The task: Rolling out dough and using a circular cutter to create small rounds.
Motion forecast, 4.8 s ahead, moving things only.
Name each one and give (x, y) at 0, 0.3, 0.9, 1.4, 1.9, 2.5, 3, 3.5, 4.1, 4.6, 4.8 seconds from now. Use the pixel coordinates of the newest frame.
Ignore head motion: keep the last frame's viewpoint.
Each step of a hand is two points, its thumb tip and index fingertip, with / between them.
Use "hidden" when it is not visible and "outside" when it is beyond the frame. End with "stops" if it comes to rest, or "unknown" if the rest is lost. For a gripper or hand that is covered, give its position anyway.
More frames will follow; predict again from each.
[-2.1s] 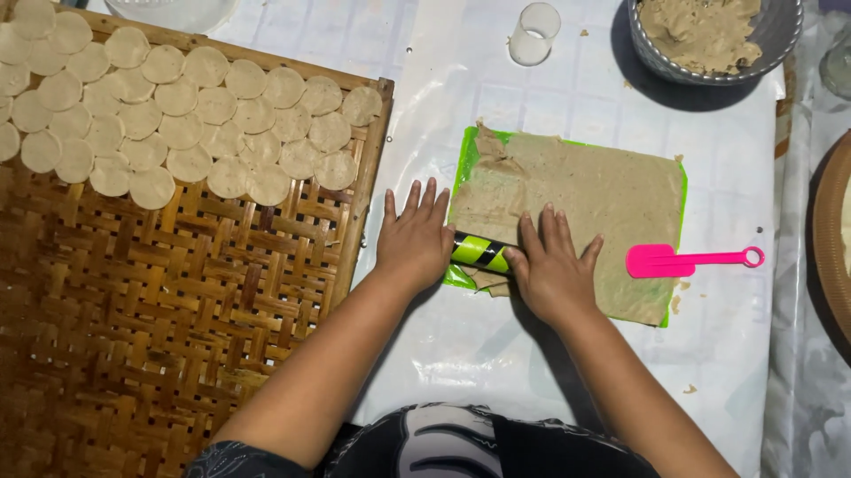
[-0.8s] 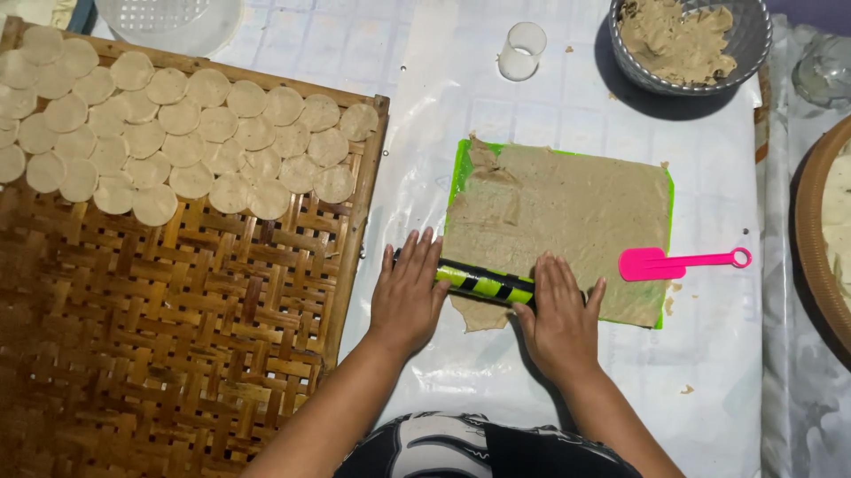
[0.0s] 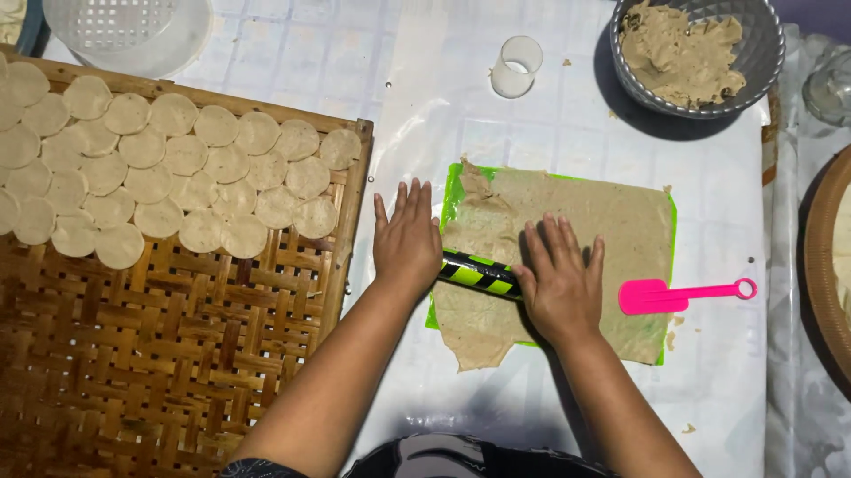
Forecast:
green and black striped rolling pin: (484, 275) (495, 283) (506, 282) (494, 219) (491, 213) (499, 204) (500, 274) (498, 201) (503, 181) (504, 161) (490, 251)
left hand: (432, 222)/(422, 184) (447, 202)/(487, 164) (480, 235)/(492, 212) (444, 183)/(443, 169) (458, 178)/(443, 141) (466, 163)/(447, 134) (443, 274)/(431, 233) (457, 143)/(439, 106) (455, 163)/(441, 131) (459, 120)/(442, 81) (448, 201)/(429, 162)
right hand: (520, 262)/(534, 222) (527, 290)/(539, 257) (531, 297)/(539, 266) (531, 251)/(531, 206) (520, 201)/(545, 161) (514, 226)/(533, 164) (514, 294)/(535, 252) (529, 152)/(546, 115) (517, 195)/(554, 150) (538, 196)/(541, 160) (532, 284)/(534, 242)

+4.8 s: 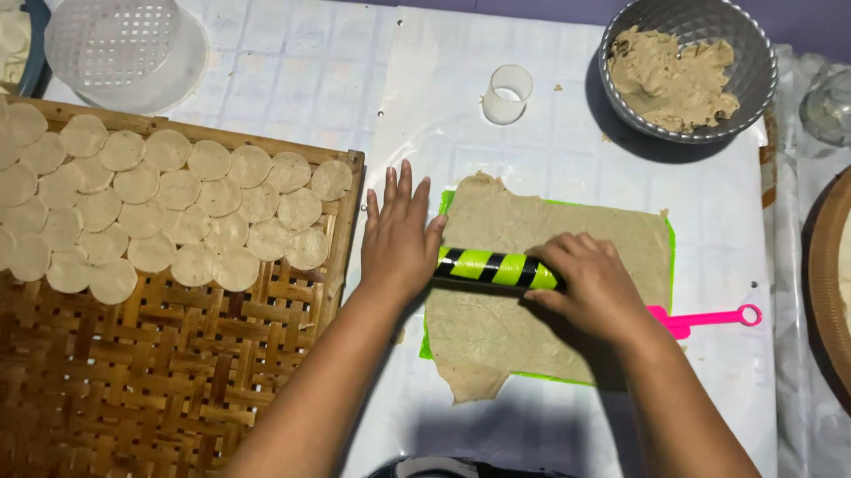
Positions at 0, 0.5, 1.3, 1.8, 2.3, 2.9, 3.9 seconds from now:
green and black striped rolling pin: (487, 267) (491, 307) (491, 345) (430, 251) (428, 256) (428, 248) (384, 216)
pink spatula: (687, 321) (687, 321) (682, 327) (581, 375) (484, 382) (576, 413) (478, 373)
flat dough scrap: hidden hidden hidden hidden (470, 379) (470, 379) (420, 356)
left hand: (443, 217)/(424, 178) (458, 265)/(447, 218) (416, 378)/(413, 338) (409, 311)/(378, 272) (406, 310)/(379, 278) (399, 304)/(376, 285) (355, 289)/(348, 274)
right hand: (529, 300)/(530, 258) (521, 279)/(535, 239) (718, 345)/(717, 315) (598, 385)/(598, 372) (493, 377)/(492, 366) (578, 410)/(582, 409) (481, 376)/(494, 380)

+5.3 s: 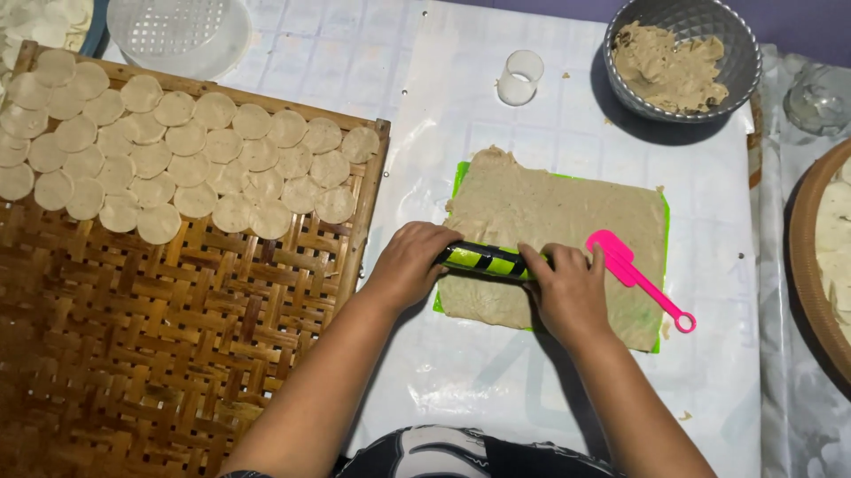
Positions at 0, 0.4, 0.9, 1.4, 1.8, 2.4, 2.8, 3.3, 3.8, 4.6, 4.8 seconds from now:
green and black striped rolling pin: (489, 260) (488, 236) (494, 222) (499, 212) (508, 177) (489, 220) (486, 247) (483, 282) (475, 316) (424, 187) (414, 182)
left hand: (444, 271)/(458, 235) (455, 206)/(448, 172) (461, 160)/(445, 124) (453, 185)/(442, 152) (459, 117)/(444, 87) (452, 130)/(431, 95) (449, 182)/(431, 139) (445, 245)/(426, 211) (447, 303)/(431, 254) (422, 253)/(391, 221) (413, 240)/(393, 204)
right hand: (532, 285)/(523, 248) (511, 220)/(532, 190) (529, 182)/(545, 154) (494, 218)/(521, 178) (517, 123)/(533, 106) (521, 236)/(529, 199) (510, 204)/(521, 172) (516, 263)/(526, 235) (511, 320)/(535, 276) (642, 301)/(652, 291) (648, 301)/(656, 296)

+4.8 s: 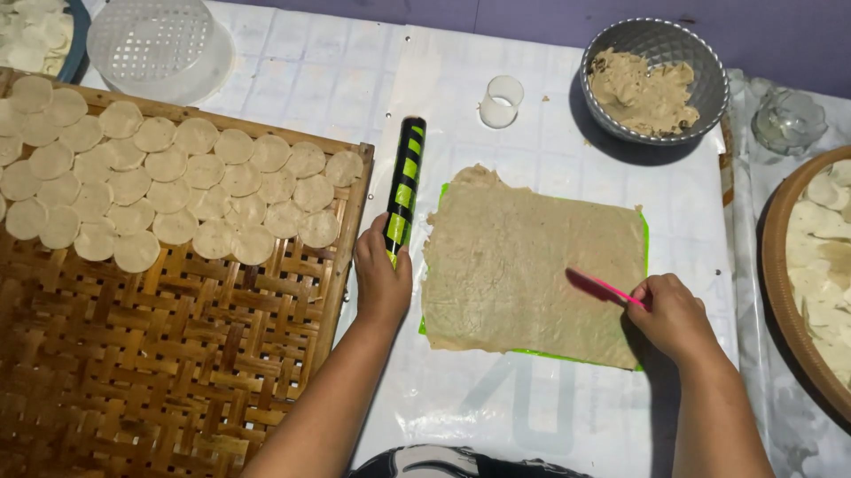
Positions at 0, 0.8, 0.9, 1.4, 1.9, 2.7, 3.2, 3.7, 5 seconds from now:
pink spatula: (620, 293) (512, 182) (536, 186) (590, 188) (547, 151) (552, 143) stops
clear round cutter: (501, 102) (501, 102) (501, 102) (501, 102) (501, 102) (484, 169) (450, 301) (451, 294) (495, 305)
small dough scrap: hidden (478, 171) (478, 171) (478, 171) (488, 138) stops
left hand: (404, 250)/(383, 215) (405, 254)/(410, 232) (405, 254)/(410, 232) (407, 254)/(412, 232) (407, 255)/(410, 232) (405, 250)/(407, 226) (415, 271)/(410, 235) (415, 275)/(413, 241) (412, 279)/(416, 245)
right hand: (632, 305)/(639, 300) (502, 189)/(505, 184) (524, 194)/(527, 186) (570, 182)/(582, 190) (537, 159)/(539, 146) (487, 189)/(487, 133) (454, 327)/(439, 273) (429, 316)/(441, 281) (476, 316)/(491, 286)

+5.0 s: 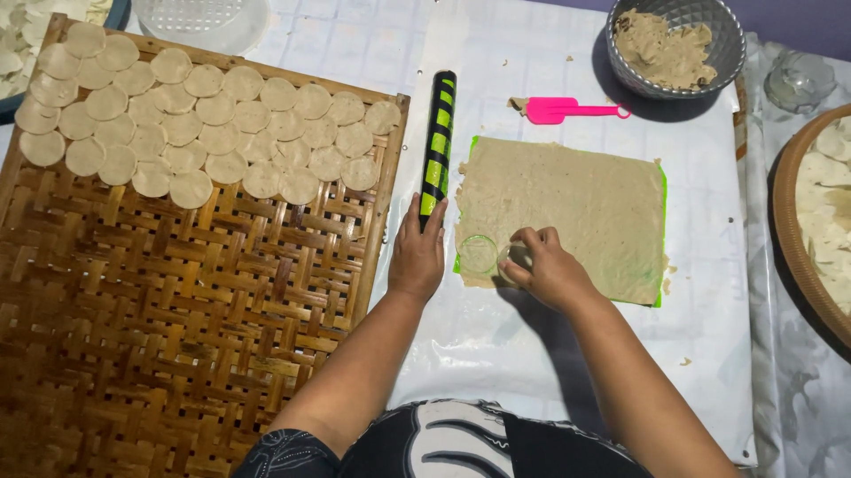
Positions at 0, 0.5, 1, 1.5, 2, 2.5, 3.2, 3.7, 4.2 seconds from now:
clear round cutter: (517, 260) (518, 258) (562, 261) (554, 262) (601, 258) (595, 273) (644, 276) (635, 279) (664, 251)
right hand: (502, 267)/(515, 241) (501, 261)/(515, 240) (551, 264)/(562, 238) (538, 268)/(551, 247) (594, 251)/(606, 231) (580, 273)/(595, 252) (634, 265)/(650, 249) (625, 272)/(643, 259) (658, 241)/(676, 228)

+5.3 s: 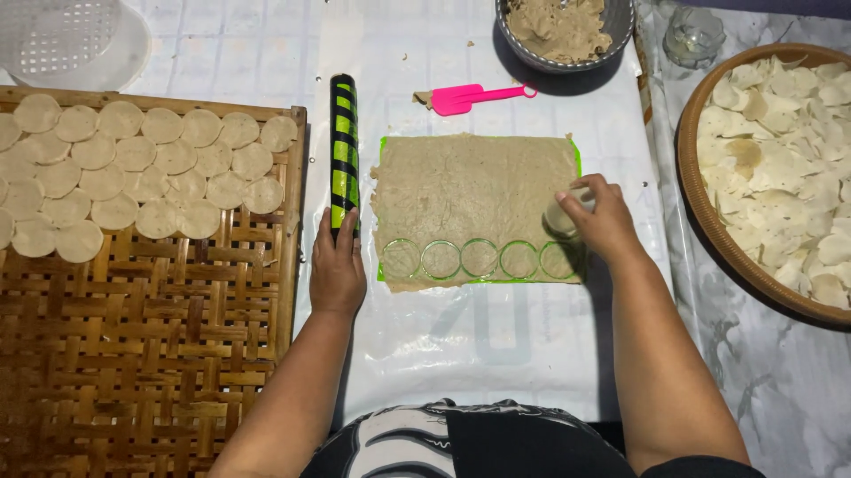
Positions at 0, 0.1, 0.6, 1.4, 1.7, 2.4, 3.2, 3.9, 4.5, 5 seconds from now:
clear round cutter: (569, 211) (551, 216) (526, 218) (492, 223) (487, 219) (473, 220) (450, 224) (414, 223) (407, 207) (386, 194)
right hand: (559, 197)/(576, 185) (539, 205)/(554, 191) (513, 209)/(530, 198) (477, 218)/(491, 199) (473, 214)/(490, 200) (457, 215)/(474, 196) (433, 220)/(448, 203) (396, 226)/(409, 206) (390, 201)/(406, 184) (369, 193)/(386, 175)

